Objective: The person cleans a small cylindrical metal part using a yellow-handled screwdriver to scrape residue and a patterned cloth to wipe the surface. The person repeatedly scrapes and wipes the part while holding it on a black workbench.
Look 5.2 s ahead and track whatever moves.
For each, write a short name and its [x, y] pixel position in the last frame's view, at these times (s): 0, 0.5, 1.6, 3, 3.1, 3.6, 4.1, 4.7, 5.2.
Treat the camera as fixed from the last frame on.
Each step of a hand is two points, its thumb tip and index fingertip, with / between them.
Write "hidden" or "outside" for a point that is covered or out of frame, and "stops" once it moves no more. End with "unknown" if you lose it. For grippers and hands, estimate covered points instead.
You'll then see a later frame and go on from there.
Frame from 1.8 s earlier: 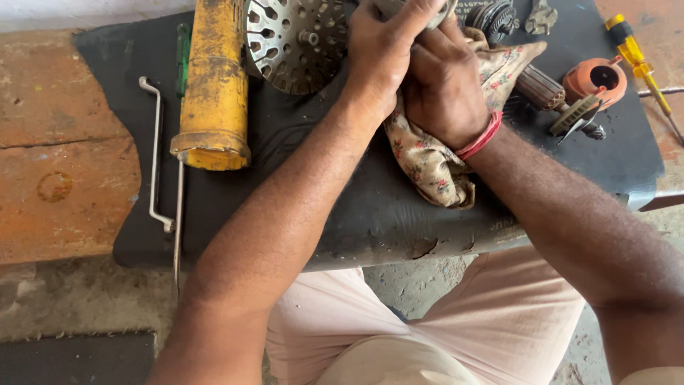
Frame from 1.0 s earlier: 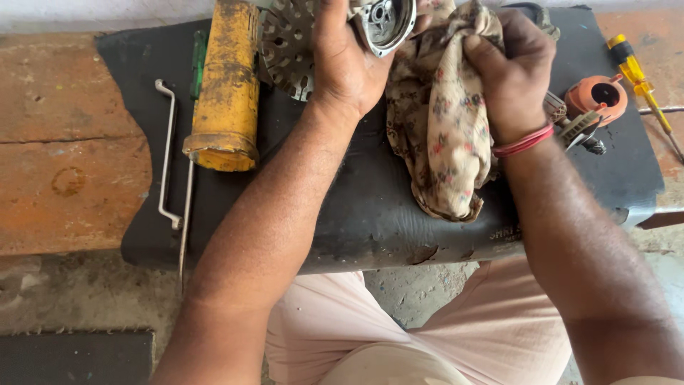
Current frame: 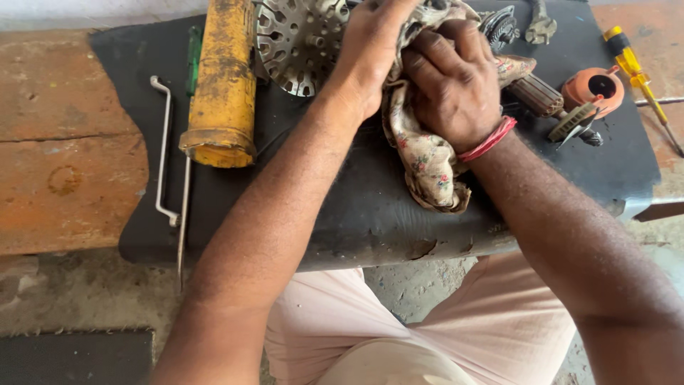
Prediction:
grey metal gear housing: [415, 9] [439, 15] [427, 14] [431, 26] [426, 33] [411, 1] [408, 4] [416, 2] [409, 9]
floral patterned cloth: [425, 134] [434, 135] [424, 131] [436, 122] [435, 123] [424, 122] stops
left hand: outside/[421, 6] [447, 18]/[453, 26] [427, 5]/[428, 30] [440, 13]/outside [428, 11]/[417, 0] outside [387, 5]/outside [405, 4]/outside [394, 0]/outside
right hand: [414, 80]/[404, 53] [437, 52]/[427, 49] [423, 60]/[416, 54] [473, 27]/[483, 31] [477, 28]/[477, 27] [420, 69]/[418, 37] [415, 87]/[421, 13] [435, 69]/[425, 35] [428, 68]/[439, 36]

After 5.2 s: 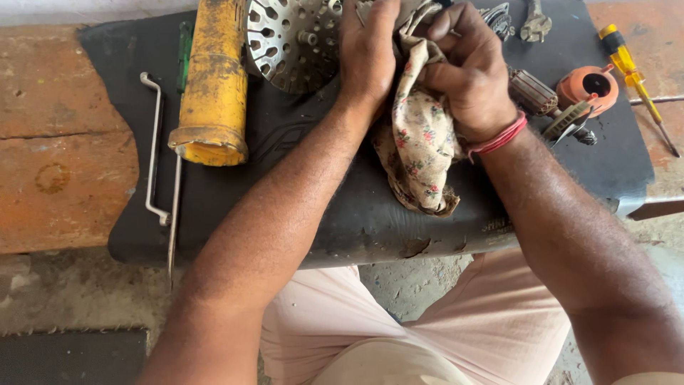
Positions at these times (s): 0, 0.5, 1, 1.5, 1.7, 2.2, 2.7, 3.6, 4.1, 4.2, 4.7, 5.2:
grey metal gear housing: [402, 11] [402, 13] [379, 9] [393, 14] [386, 11] [400, 21] [396, 24] [377, 29] [384, 29] [387, 33] [390, 30] [407, 22]
floral patterned cloth: [419, 128] [411, 130] [454, 100] [432, 110] [418, 128] [415, 136] [429, 120] [412, 130] [410, 133] [407, 134] [409, 135] [413, 133]
left hand: [386, 2]/outside [385, 1]/outside outside outside outside outside outside/[376, 3] outside/[380, 2] outside/[382, 8] outside/[383, 7] [361, 4]/[373, 12] [376, 8]/[380, 28]
right hand: [420, 69]/[430, 38] [418, 68]/[419, 39] [499, 24]/[497, 19] [484, 30]/[489, 21] [442, 47]/[442, 14] [425, 77]/[406, 37] [462, 41]/[443, 42] [410, 79]/[393, 31] [410, 85]/[418, 7] [400, 84]/[418, 8] [406, 95]/[401, 67] [396, 101]/[385, 55]

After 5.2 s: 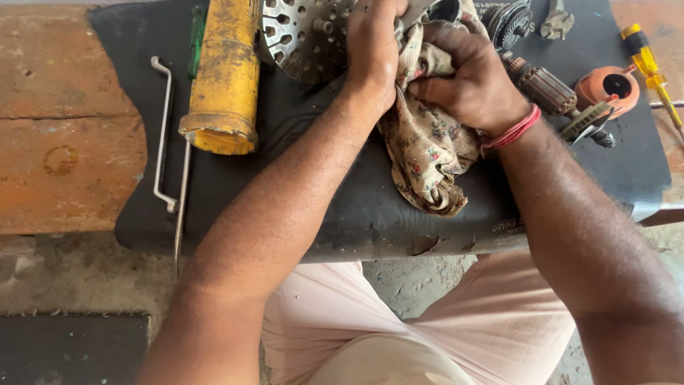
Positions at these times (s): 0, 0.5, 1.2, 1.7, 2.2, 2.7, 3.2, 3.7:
grey metal gear housing: [423, 11] [420, 14] [400, 18] [394, 15] [424, 16] [400, 8] [427, 14] [410, 59]
floral patterned cloth: [425, 126] [419, 128] [447, 113] [426, 128] [435, 122] [451, 103] [494, 95] [494, 95]
yellow-handled screwdriver: [655, 81] [655, 81] [655, 81] [655, 81] [655, 81] [655, 81] [642, 78] outside
left hand: outside/[395, 17] outside/[395, 12] outside outside [400, 0]/[398, 20] outside outside [415, 30]/[402, 34]
right hand: [410, 92]/[400, 45] [413, 84]/[417, 59] [492, 25]/[493, 32] [423, 73]/[416, 26] [428, 73]/[429, 50] [500, 39]/[496, 22] [627, 91]/[655, 72] outside

